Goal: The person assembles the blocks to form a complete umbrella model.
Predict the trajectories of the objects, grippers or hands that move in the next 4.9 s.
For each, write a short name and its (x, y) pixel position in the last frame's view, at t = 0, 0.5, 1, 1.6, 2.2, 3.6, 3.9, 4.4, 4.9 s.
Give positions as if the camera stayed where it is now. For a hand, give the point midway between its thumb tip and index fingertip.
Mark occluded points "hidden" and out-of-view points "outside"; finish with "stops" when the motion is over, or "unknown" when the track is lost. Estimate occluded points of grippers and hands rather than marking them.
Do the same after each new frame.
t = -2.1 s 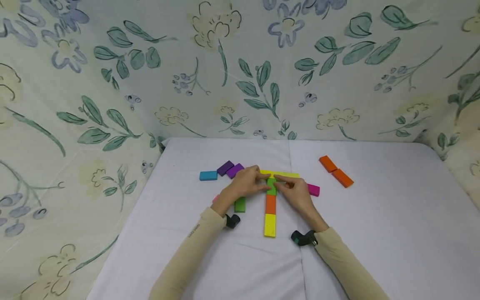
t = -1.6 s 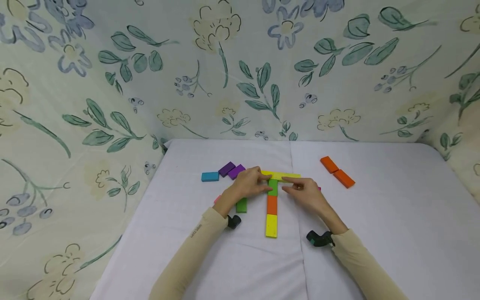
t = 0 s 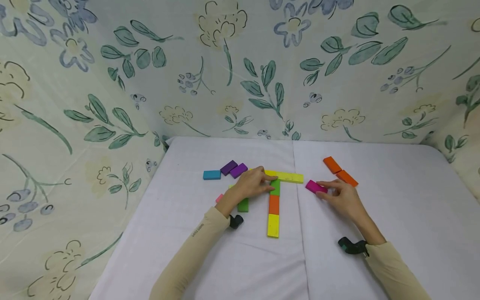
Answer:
magenta block: (316, 188) (317, 187) (316, 189) (315, 187) (314, 183) (310, 171) stops
right hand: (323, 190) (324, 189) (321, 189) (320, 188) (320, 184) (317, 172) (318, 173) (317, 173) (326, 169)

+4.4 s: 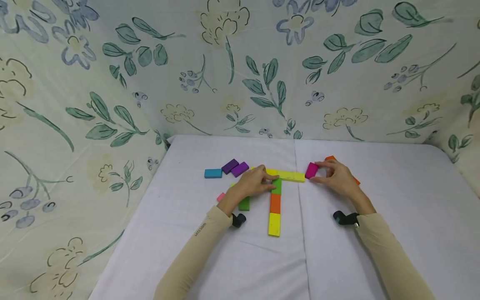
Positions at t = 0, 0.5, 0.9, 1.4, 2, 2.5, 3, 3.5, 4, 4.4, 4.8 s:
orange block: (358, 182) (353, 179) (350, 177) (350, 177) (339, 165) (312, 153) (307, 156) stops
right hand: (319, 172) (327, 168) (350, 173) (356, 179) (345, 166) (317, 154) (313, 155) (312, 154) (312, 155) (314, 153) (336, 153)

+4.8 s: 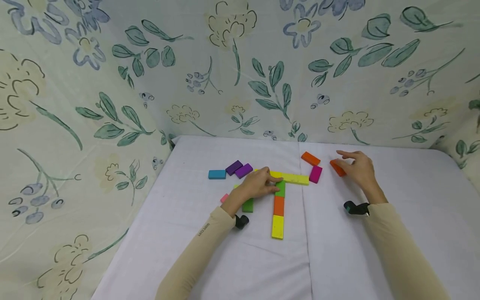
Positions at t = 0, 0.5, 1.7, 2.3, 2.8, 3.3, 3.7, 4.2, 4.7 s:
orange block: (337, 168) (338, 166) (302, 147) (293, 151) stops
right hand: (341, 156) (345, 167) (309, 149) (297, 152) stops

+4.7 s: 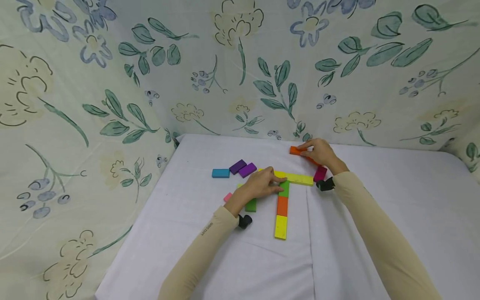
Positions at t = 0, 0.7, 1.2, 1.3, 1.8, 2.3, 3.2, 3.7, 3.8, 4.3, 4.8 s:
left hand: (289, 186) (289, 186) (289, 186) (289, 186) (289, 186) (289, 186) (289, 186) (268, 170) (259, 168) (251, 171) (255, 172)
right hand: (304, 152) (304, 152) (304, 151) (304, 151) (304, 151) (318, 150) (325, 166) stops

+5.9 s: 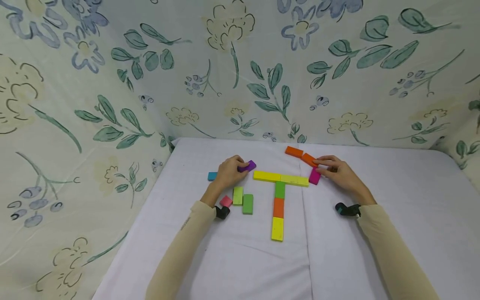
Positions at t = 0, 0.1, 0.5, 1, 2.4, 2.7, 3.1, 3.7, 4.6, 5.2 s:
bright purple block: (247, 167) (248, 167) (255, 157) (265, 150) (276, 151) stops
left hand: (252, 168) (252, 168) (259, 158) (269, 152) (278, 154) (278, 153) (279, 152) (273, 152) (236, 170) (239, 169)

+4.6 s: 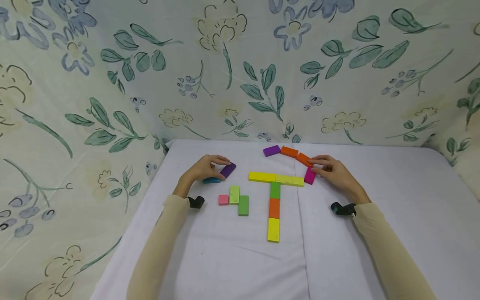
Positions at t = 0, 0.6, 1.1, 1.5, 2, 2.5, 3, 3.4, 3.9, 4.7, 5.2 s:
dark purple block: (228, 170) (229, 169) (229, 169) (237, 164) (251, 159) (256, 159) (256, 159) (257, 157) stops
left hand: (231, 171) (234, 171) (233, 170) (241, 166) (256, 161) (261, 161) stops

